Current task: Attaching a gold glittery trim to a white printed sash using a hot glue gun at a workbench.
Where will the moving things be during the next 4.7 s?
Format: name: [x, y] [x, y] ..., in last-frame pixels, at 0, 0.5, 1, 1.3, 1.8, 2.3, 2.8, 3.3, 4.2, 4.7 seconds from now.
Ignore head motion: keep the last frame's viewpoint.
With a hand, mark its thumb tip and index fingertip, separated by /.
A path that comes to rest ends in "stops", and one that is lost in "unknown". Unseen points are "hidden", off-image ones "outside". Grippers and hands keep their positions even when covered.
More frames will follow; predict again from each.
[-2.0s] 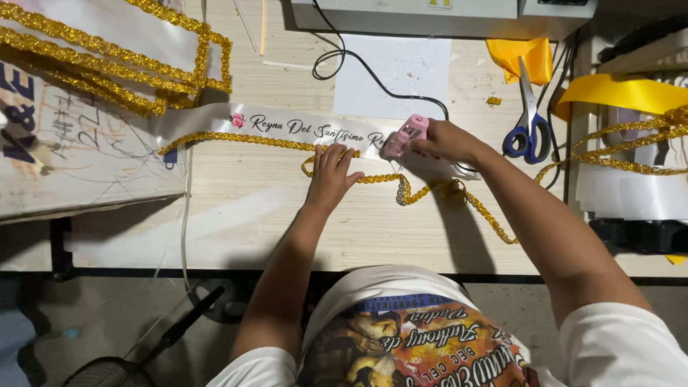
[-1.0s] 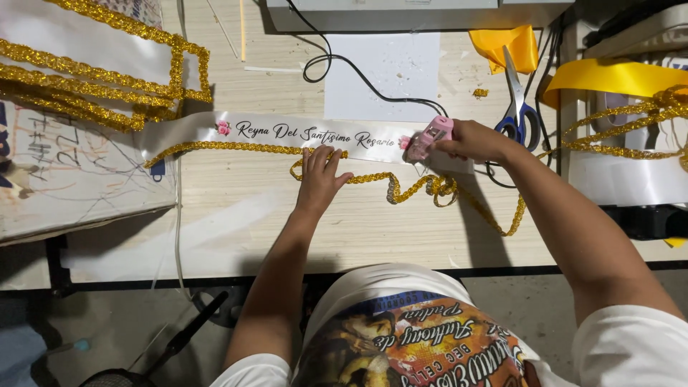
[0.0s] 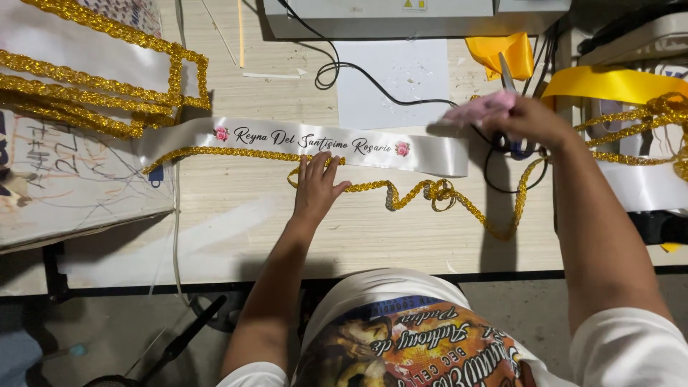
pink hot glue gun: [484, 109] [449, 56] [452, 61] stops
gold glittery trim: [362, 187] [362, 187] [362, 187] [359, 175] [348, 210] [363, 193] [373, 184] [389, 168] stops
left hand: [349, 185]/[336, 158] [348, 185]/[333, 157] [347, 186]/[333, 162] [337, 187]/[324, 169] [307, 182]/[301, 173] [361, 194]/[356, 182] [346, 174]/[349, 160] [347, 172]/[348, 157] [345, 174]/[349, 156] [347, 176]/[352, 161]
right hand: [485, 124]/[478, 109] [447, 71]/[453, 55] [476, 74]/[497, 59] [389, 178]/[388, 167] [373, 211]/[376, 208] [369, 176]/[362, 185] [376, 181]/[375, 184] [415, 171]/[415, 172] [425, 165]/[431, 170] [424, 164]/[431, 169]

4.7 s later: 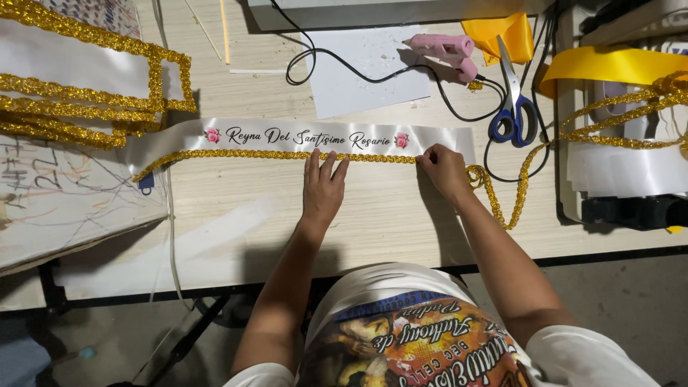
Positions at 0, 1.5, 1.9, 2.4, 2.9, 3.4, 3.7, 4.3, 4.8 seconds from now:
right hand: [418, 158]/[426, 162] [426, 166]/[420, 158] [365, 181]/[364, 165] [387, 182]/[385, 165] [403, 182]/[401, 168] [409, 184]/[404, 167] [408, 186]/[404, 167] [401, 184]/[401, 163] [418, 175]/[414, 163]

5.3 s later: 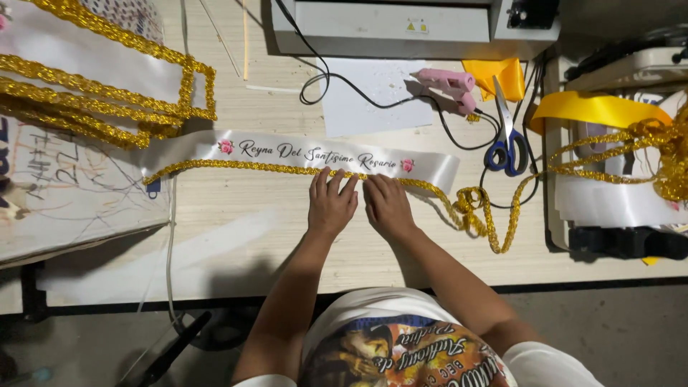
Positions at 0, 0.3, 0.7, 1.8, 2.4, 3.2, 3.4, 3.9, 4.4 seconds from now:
white printed sash: [305, 153] [305, 153] [305, 153] [305, 153] [311, 152] [314, 152] [322, 151] [317, 150] [311, 152]
gold glittery trim: [387, 180] [387, 180] [387, 180] [387, 180] [391, 172] [395, 157] [401, 156] [398, 169] [393, 173]
left hand: [355, 191]/[355, 174] [354, 191]/[355, 174] [355, 191]/[355, 174] [351, 190]/[345, 173] [359, 184]/[356, 167] [351, 159]/[353, 147] [344, 159]/[347, 144] [330, 171]/[336, 159] [321, 180]/[325, 172]
right hand: [369, 198]/[367, 179] [369, 197]/[369, 183] [393, 187]/[395, 176] [421, 192]/[424, 180] [427, 176]/[430, 169] [433, 157]/[433, 157] [442, 155]/[442, 156] [446, 174]/[442, 166] [480, 166]/[484, 165]

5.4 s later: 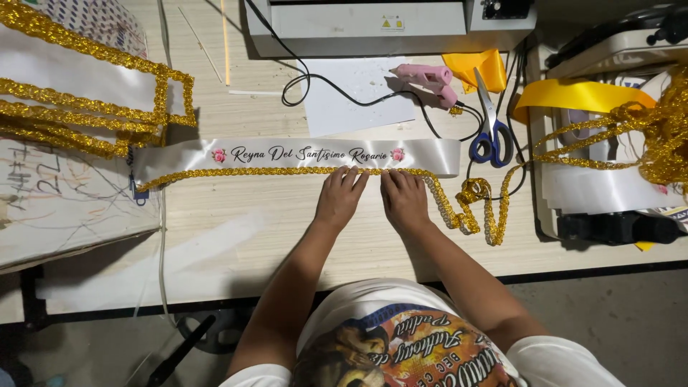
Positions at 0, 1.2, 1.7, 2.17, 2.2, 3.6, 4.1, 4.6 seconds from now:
white printed sash: [297, 154] [297, 153] [294, 154] [303, 154] [303, 154] [238, 156] stops
gold glittery trim: [377, 171] [377, 168] [375, 170] [382, 172] [381, 173] [365, 171] [373, 167] [373, 197]
left hand: [354, 188]/[365, 171] [349, 186]/[365, 174] [186, 178]/[160, 184] [179, 164]/[177, 170] [180, 162]/[181, 170] [336, 177]/[331, 173] [379, 167]/[370, 169] [367, 178]/[355, 166]
right hand: [384, 187]/[385, 171] [421, 181]/[417, 171] [438, 177]/[445, 181] [425, 183]/[428, 175] [425, 183]/[428, 175] [407, 176]/[410, 172] [379, 188]/[379, 183] [394, 176]/[392, 160]

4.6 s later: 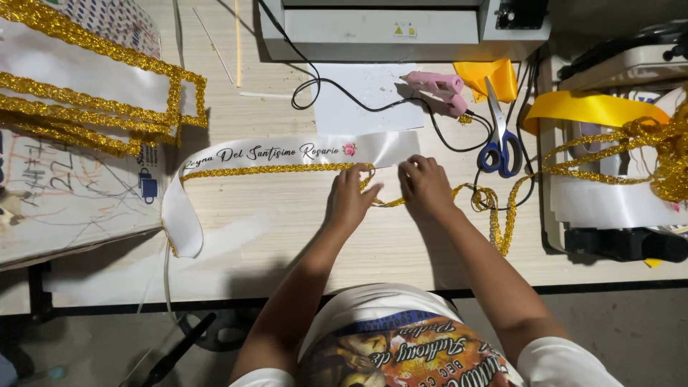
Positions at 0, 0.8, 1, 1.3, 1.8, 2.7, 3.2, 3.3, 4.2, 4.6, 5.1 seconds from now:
pink hot glue gun: [440, 87] [440, 87] [440, 87] [440, 87] [440, 87] [440, 87] [440, 87] [440, 87] [435, 84] [426, 77] [458, 104]
gold glittery trim: [381, 201] [382, 187] [382, 182] [386, 179] [379, 192] [382, 211] [394, 209] [395, 222] stops
left hand: [375, 182]/[364, 169] [371, 187]/[372, 183] [367, 185]/[368, 177] [360, 187]/[366, 174] [379, 169]/[368, 179] [364, 182]/[362, 177] [368, 181]/[365, 175] [366, 179]/[364, 174] [377, 191]/[365, 176] stops
right hand: [403, 181]/[401, 165] [378, 201]/[385, 183] [388, 194]/[389, 184] [413, 184]/[410, 183] [368, 212]/[371, 209] [395, 189]/[394, 175] [408, 221]/[415, 200] [412, 231]/[412, 215] [439, 104]/[449, 86] [432, 94]/[438, 81] [462, 122]/[462, 109]

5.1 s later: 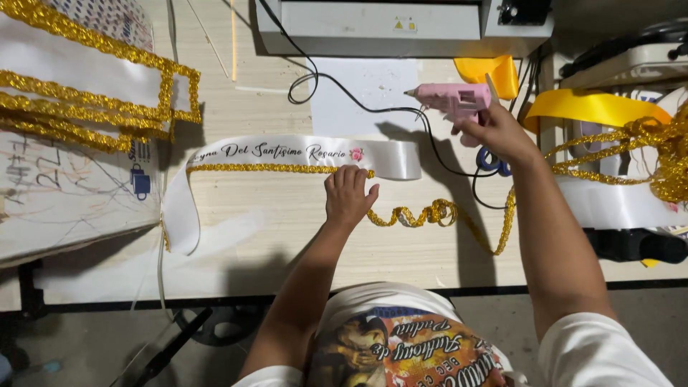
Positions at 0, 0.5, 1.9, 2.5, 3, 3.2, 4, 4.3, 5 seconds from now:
pink hot glue gun: [456, 103] [407, 152] [397, 153] [397, 153] [409, 152] [413, 151] [432, 154] [440, 152] [451, 156]
right hand: [460, 121]/[460, 108] [418, 163]/[419, 161] [404, 164]/[418, 163] [406, 163]/[416, 161] [418, 162]/[425, 162] [421, 163]/[425, 158] [441, 165]/[453, 166] [449, 162]/[454, 161] [457, 170]/[457, 162]

